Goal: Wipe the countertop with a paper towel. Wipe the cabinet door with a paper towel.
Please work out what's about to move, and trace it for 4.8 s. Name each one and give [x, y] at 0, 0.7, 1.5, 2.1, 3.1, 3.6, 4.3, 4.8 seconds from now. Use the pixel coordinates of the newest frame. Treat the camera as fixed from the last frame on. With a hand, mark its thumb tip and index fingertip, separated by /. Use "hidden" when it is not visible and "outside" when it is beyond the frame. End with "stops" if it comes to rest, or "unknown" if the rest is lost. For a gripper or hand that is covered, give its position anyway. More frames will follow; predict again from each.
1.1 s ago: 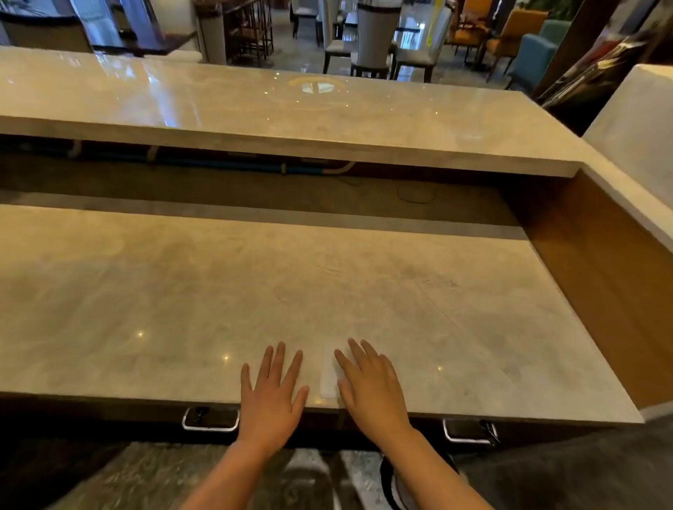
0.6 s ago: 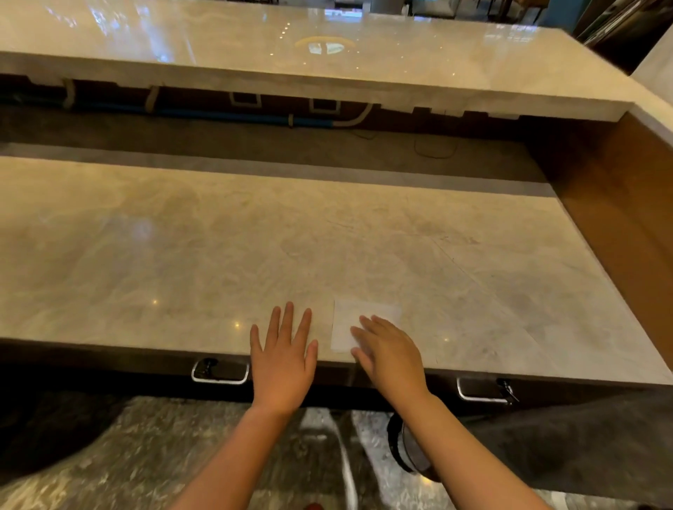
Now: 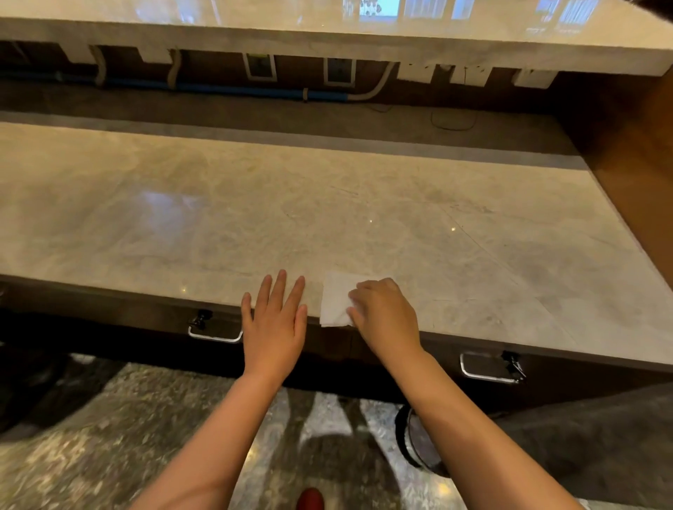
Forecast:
white paper towel: [347, 298] [364, 390] [358, 376] [384, 344] [359, 336] [356, 349] [357, 348] [327, 335]
left hand: [302, 303]/[298, 278] [310, 333]/[301, 304] [313, 333]/[311, 327] [322, 329]/[315, 318] stops
right hand: [352, 303]/[353, 299] [374, 395]/[372, 391] [364, 378]/[365, 373] [390, 356]/[388, 360] [361, 338]/[366, 327] [360, 347]/[362, 341] [362, 347]/[361, 343] [334, 333]/[336, 327]

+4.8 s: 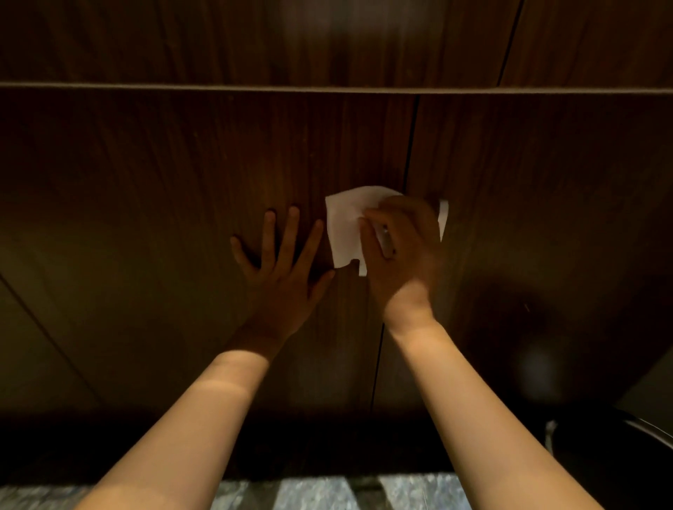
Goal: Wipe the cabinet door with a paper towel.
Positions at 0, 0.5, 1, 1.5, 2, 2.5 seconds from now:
white paper towel: [357, 220] [355, 226] [353, 257] [359, 280] [359, 278] [517, 393]
left hand: [332, 264]/[314, 218] [333, 264]/[315, 217] [331, 264]/[316, 214] [333, 264]/[318, 215] [334, 266]/[315, 215] [368, 284]/[329, 230]
right hand: [371, 222]/[374, 211] [365, 235]/[368, 222] [361, 260]/[361, 256] [365, 286]/[365, 279] [372, 281]/[371, 268] [537, 398]/[527, 390]

